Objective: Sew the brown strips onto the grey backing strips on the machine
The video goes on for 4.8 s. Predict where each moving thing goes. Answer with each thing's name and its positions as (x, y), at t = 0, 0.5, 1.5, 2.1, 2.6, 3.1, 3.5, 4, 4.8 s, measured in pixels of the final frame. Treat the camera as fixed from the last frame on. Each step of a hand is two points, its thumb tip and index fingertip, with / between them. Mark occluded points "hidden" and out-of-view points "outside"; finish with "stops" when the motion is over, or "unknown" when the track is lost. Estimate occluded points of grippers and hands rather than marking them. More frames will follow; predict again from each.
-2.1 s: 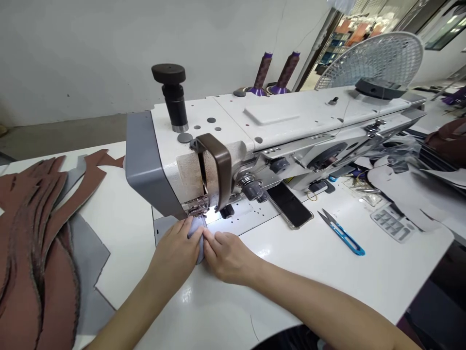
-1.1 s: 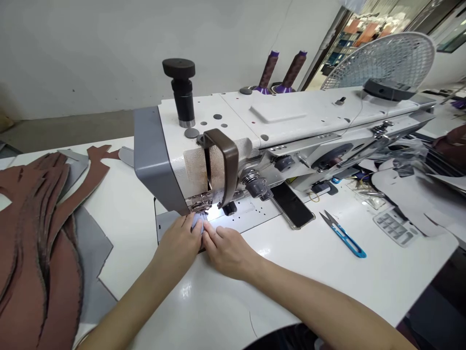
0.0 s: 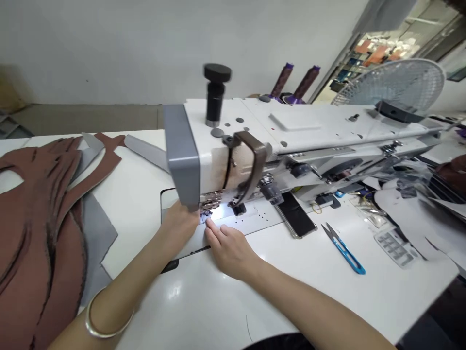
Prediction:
brown and grey sewn strip: (151, 154) (166, 166) (150, 165) hidden outside (146, 341) (159, 302) (172, 289) (168, 337)
left hand: (189, 212)/(196, 217) (196, 218)/(201, 220) (168, 201)/(175, 202) unknown
right hand: (219, 245)/(207, 231) (217, 240)/(205, 231) (220, 241)/(208, 233) (223, 235)/(204, 230) (180, 306)/(160, 298) (169, 313)/(153, 303) (176, 298)/(177, 296) (184, 290)/(181, 294) (173, 284)/(181, 286)

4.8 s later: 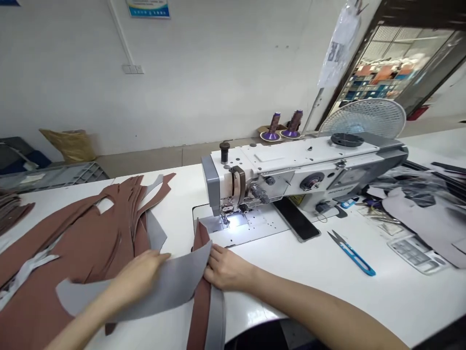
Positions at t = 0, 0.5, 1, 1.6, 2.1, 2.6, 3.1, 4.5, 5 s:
brown and grey sewn strip: (205, 304) (203, 302) (222, 289) (226, 281) (227, 282) (226, 284) (228, 285) (219, 288) (221, 287)
curved grey fabric strip: (153, 292) (129, 277) (152, 269) (163, 265) (165, 266) (160, 268) (164, 268) (209, 228) (209, 228)
left hand: (158, 281)/(175, 266) (198, 248)/(205, 235) (213, 239)/(218, 228) (221, 231)/(222, 228) (223, 231)/(222, 230) (223, 230)/(223, 229) (220, 236)/(223, 233) (222, 241)/(225, 234) (224, 240)/(227, 239)
right hand: (206, 268)/(211, 272) (208, 265)/(213, 270) (226, 254)/(230, 261) (231, 247)/(234, 255) (231, 248)/(235, 257) (230, 249)/(234, 257) (234, 258)/(238, 263) (232, 254)/(229, 250) (232, 254)/(230, 254)

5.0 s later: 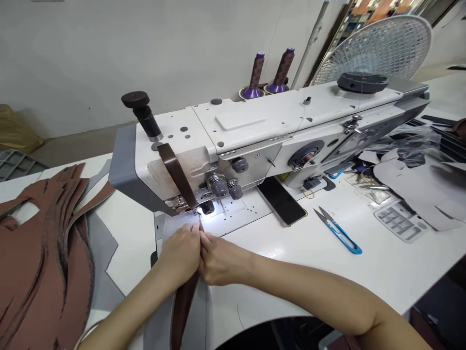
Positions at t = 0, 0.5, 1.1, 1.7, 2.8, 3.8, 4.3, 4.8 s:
brown and grey sewn strip: (186, 303) (187, 299) (189, 293) (216, 297) (191, 271) (190, 244) (196, 226) hidden
curved grey fabric strip: (172, 227) (172, 228) (168, 305) (171, 299) (191, 217) (194, 221) (196, 219) (195, 217)
left hand: (193, 241)/(199, 235) (193, 240)/(200, 237) (190, 241)/(199, 226) (190, 242)/(201, 228) (189, 234)/(198, 227) (187, 233)/(195, 227) (189, 224)/(192, 227) (186, 220)/(191, 219)
right hand: (202, 257)/(200, 255) (202, 257)/(202, 258) (200, 255)/(200, 255) (200, 254)/(200, 254) (197, 248)/(193, 238) (199, 247)/(198, 245) (197, 247)/(190, 240) (195, 247)/(186, 234)

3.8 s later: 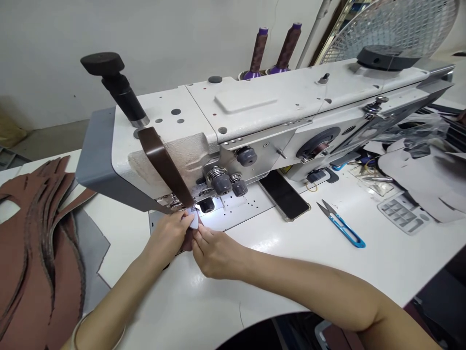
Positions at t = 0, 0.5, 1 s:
brown and grey sewn strip: (188, 241) (193, 222) hidden
left hand: (184, 230)/(192, 224) (186, 221)/(190, 223) (183, 216)/(188, 215)
right hand: (197, 245)/(196, 243) (195, 245)/(188, 237) (193, 244)/(183, 231)

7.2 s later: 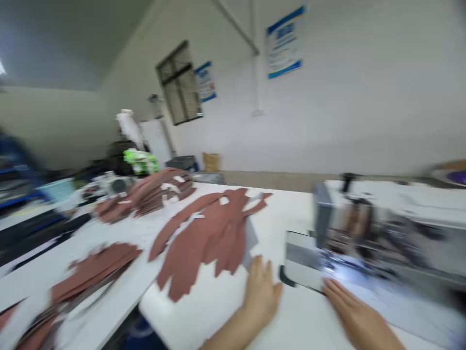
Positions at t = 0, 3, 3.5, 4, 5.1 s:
long brown fabric strip: hidden hidden (305, 249) (313, 288) (333, 341)
brown strip with grey underside: hidden hidden (306, 254) (305, 264) (324, 269)

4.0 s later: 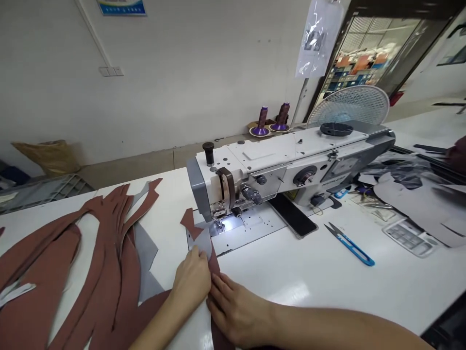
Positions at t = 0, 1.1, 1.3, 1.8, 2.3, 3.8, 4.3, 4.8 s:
long brown fabric strip: (212, 264) (233, 297) (233, 297) (233, 300) (234, 300) (233, 299) (231, 299) (229, 298)
brown strip with grey underside: (202, 244) (216, 234) (216, 234) (217, 235) (217, 234) (203, 293) stops
left hand: (200, 266)/(205, 261) (218, 250)/(219, 235) (218, 252)/(219, 235) (219, 252)/(220, 235) (218, 252)/(221, 237) (220, 244)/(222, 234) stops
right hand: (215, 318)/(207, 298) (226, 268)/(222, 259) (228, 268)/(223, 260) (229, 269)/(225, 262) (229, 267)/(224, 258) (226, 263)/(223, 255) stops

